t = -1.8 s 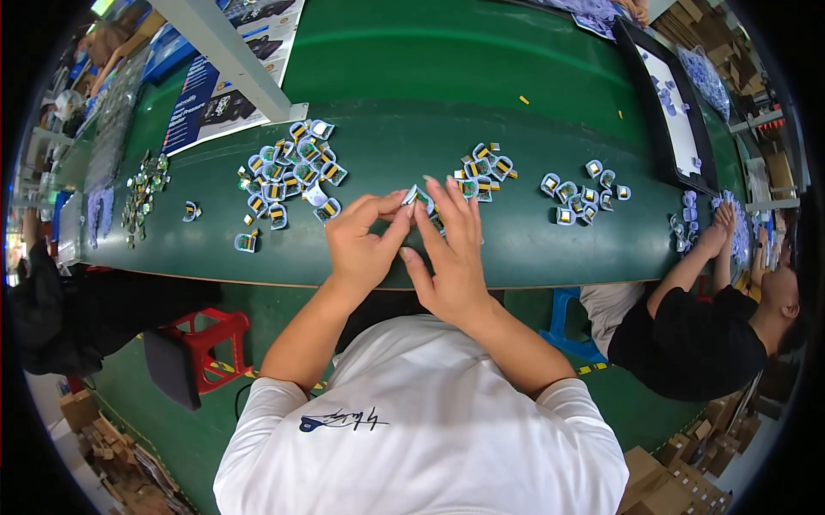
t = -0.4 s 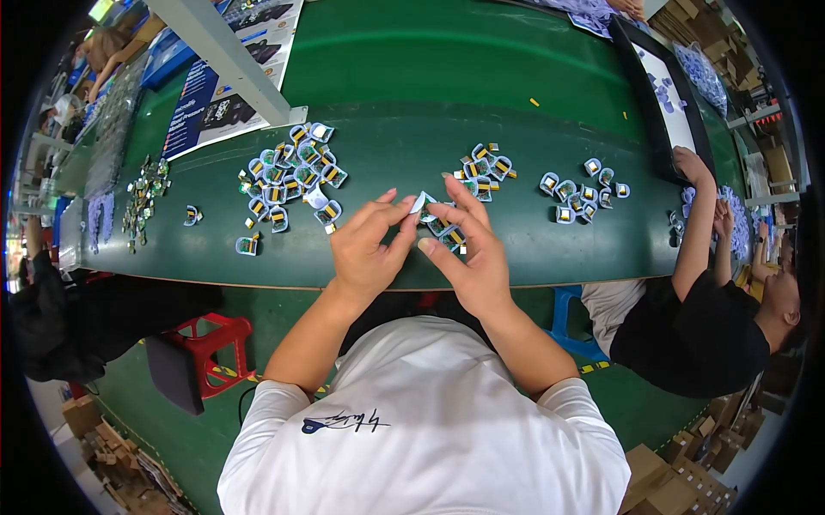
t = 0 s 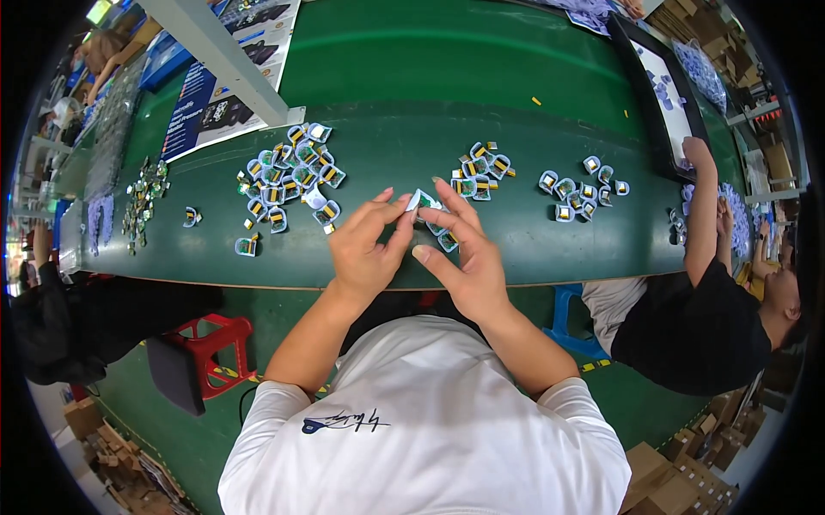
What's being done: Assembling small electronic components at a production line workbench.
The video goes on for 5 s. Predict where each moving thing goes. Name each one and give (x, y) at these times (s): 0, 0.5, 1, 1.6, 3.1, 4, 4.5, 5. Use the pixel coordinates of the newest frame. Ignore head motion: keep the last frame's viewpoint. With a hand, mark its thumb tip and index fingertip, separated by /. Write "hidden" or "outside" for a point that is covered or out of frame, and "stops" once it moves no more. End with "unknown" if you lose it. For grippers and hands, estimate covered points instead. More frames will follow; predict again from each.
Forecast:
small pale-blue display module with circuit board: (423, 202) (415, 200) (448, 223) hidden hidden hidden hidden hidden
small pale-blue display module with circuit board: hidden hidden hidden hidden (420, 162) (416, 151) (417, 148) (425, 140)
left hand: (410, 213)/(406, 203) (400, 210)/(399, 195) (424, 230)/(416, 199) (419, 218)/(416, 202) (416, 165)/(418, 156) (401, 149)/(408, 134) (407, 152)/(412, 136) (424, 142)/(429, 150)
right hand: (415, 254)/(420, 214) (425, 251)/(422, 209) (465, 216)/(464, 200) (533, 166)/(539, 150) (432, 159)/(432, 150) (420, 171)/(419, 138) (419, 166)/(420, 136) (438, 157)/(432, 137)

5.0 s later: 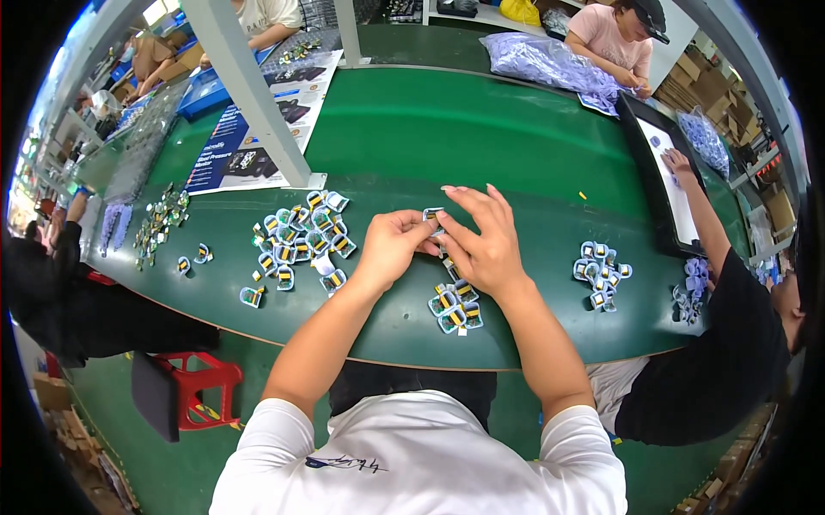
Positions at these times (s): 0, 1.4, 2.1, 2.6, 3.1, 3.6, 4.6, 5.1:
small pale-blue display module with circuit board: (434, 220) (455, 249) (444, 244) (443, 236) (430, 216) (434, 228) (441, 239) (442, 239)
left hand: (434, 222)/(438, 231) (436, 244)/(443, 243) (437, 240)/(439, 232) (434, 234)/(438, 228) (420, 219)/(427, 213) (427, 228)/(430, 220) (433, 238)/(439, 229) (431, 239)/(438, 231)
right hand: (445, 238)/(441, 218) (459, 240)/(457, 238) (454, 238)/(452, 232) (470, 210)/(469, 209) (469, 220)/(462, 194) (448, 250)/(437, 237) (447, 241)/(449, 235) (449, 241)/(452, 235)

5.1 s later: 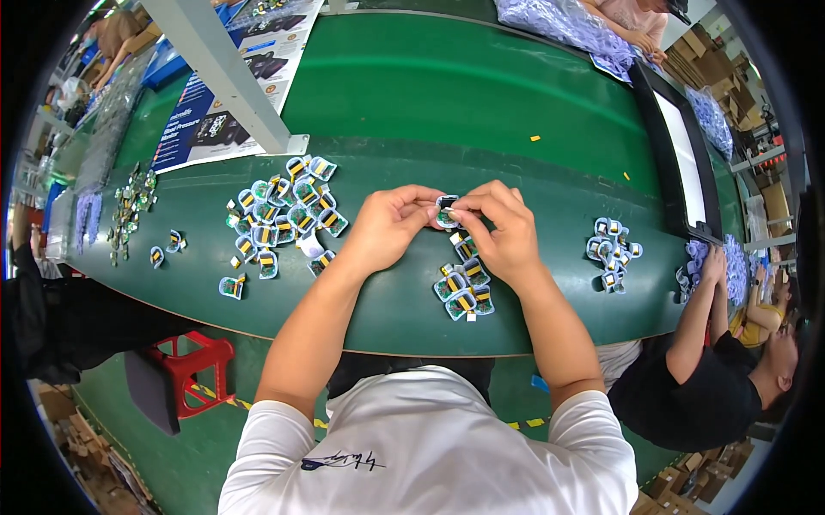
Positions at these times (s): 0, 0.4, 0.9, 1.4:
small pale-blue display module with circuit board: (447, 211) (448, 214) (442, 196) (438, 188)
left hand: (435, 211)/(442, 200) (437, 215)/(443, 204) (428, 201)/(431, 186) (428, 195)/(429, 181)
right hand: (457, 215)/(460, 209) (456, 212)/(460, 206) (460, 215)/(459, 195) (446, 217)/(447, 194)

